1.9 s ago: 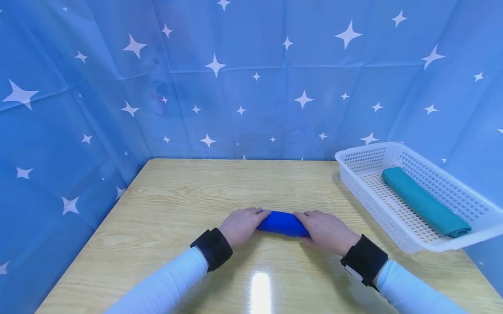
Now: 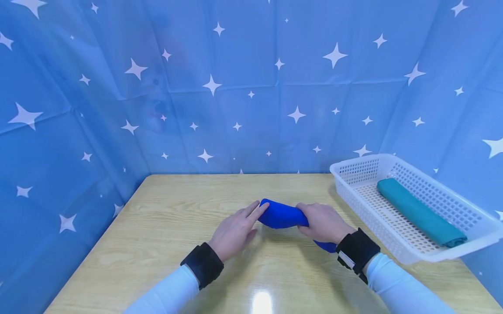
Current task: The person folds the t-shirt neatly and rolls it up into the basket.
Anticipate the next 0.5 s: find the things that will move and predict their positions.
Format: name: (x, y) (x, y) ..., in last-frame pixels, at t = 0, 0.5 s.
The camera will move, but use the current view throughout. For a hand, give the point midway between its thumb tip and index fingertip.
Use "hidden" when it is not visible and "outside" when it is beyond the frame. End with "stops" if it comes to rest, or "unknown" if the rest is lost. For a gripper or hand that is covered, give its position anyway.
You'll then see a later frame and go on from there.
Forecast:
blue t-shirt: (294, 217) (305, 193)
right hand: (295, 220) (308, 196)

